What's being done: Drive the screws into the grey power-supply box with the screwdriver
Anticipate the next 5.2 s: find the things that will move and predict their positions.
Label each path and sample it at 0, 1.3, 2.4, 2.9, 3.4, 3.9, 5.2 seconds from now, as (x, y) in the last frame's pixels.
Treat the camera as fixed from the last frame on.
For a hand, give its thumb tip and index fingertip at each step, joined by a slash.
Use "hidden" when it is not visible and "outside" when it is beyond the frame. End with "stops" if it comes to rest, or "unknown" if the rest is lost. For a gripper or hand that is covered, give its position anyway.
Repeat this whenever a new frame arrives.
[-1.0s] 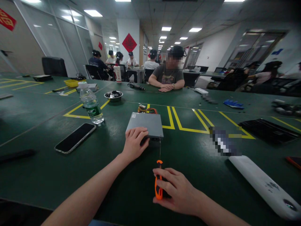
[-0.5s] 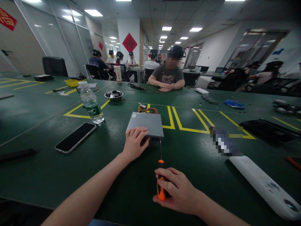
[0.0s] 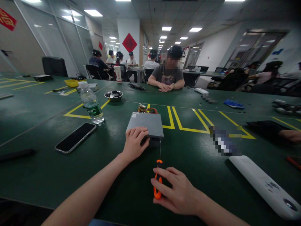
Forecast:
right hand: (158, 200)/(153, 183) (159, 204)/(158, 182) (162, 198)/(160, 185) (160, 197)/(155, 186) (159, 198)/(153, 184) (160, 198)/(153, 186) (159, 203)/(158, 184)

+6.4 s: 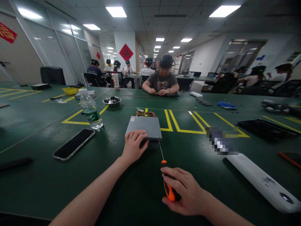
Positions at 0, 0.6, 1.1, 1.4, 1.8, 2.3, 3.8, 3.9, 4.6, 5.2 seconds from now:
orange and black screwdriver: (166, 173) (164, 173) (163, 173) (163, 173) (155, 174) (156, 172) (151, 172) stops
right hand: (166, 199)/(163, 180) (165, 202)/(162, 179) (164, 196)/(157, 180) (164, 199)/(157, 181) (158, 202)/(149, 184) (158, 197)/(150, 180) (154, 198)/(145, 184) (154, 196)/(147, 186) (152, 200)/(148, 186) (153, 193)/(146, 186)

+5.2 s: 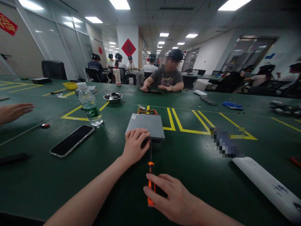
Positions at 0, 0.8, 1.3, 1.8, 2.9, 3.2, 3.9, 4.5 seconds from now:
right hand: (154, 198)/(147, 190) (151, 205)/(145, 190) (153, 202)/(149, 190) (154, 201)/(151, 191) (152, 206)/(147, 189) (154, 209)/(149, 187) (154, 208)/(151, 187) (153, 206)/(151, 191)

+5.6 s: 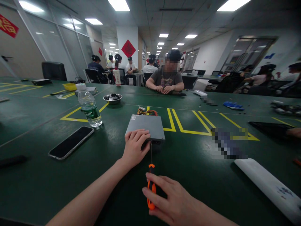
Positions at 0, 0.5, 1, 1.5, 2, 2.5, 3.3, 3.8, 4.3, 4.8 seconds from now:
orange and black screwdriver: (151, 178) (153, 178) (155, 177) (168, 181) (170, 178) (170, 179) (163, 179) (164, 179) (165, 180) (167, 180)
right hand: (152, 213)/(146, 192) (153, 214)/(149, 191) (154, 219)/(152, 190) (172, 217)/(162, 195) (176, 210)/(166, 191) (175, 209)/(165, 192) (164, 213)/(159, 191) (164, 210)/(161, 195) (165, 213)/(164, 194) (167, 214)/(165, 194)

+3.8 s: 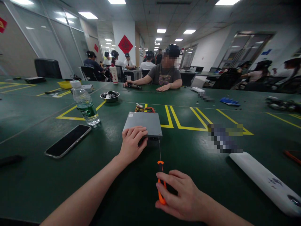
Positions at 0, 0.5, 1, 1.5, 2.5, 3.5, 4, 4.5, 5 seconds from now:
right hand: (161, 203)/(158, 188) (162, 205)/(160, 188) (164, 206)/(161, 188) (161, 209)/(161, 187) (159, 208)/(156, 185) (160, 204)/(154, 189) (160, 201)/(159, 178) unknown

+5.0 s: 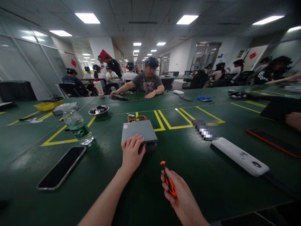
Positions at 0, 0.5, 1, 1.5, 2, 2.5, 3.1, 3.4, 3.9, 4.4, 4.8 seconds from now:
orange and black screwdriver: (165, 171) (159, 176) (156, 172) (153, 172) (152, 173) stops
right hand: (164, 168)/(163, 175) (159, 170)/(159, 179) (156, 168)/(156, 177) (150, 170)/(152, 176) (152, 167)/(150, 173) (152, 167)/(147, 173) (151, 169)/(149, 172) (152, 168)/(148, 172) (153, 168)/(149, 173) (153, 169)/(148, 172) (150, 184)/(149, 169)

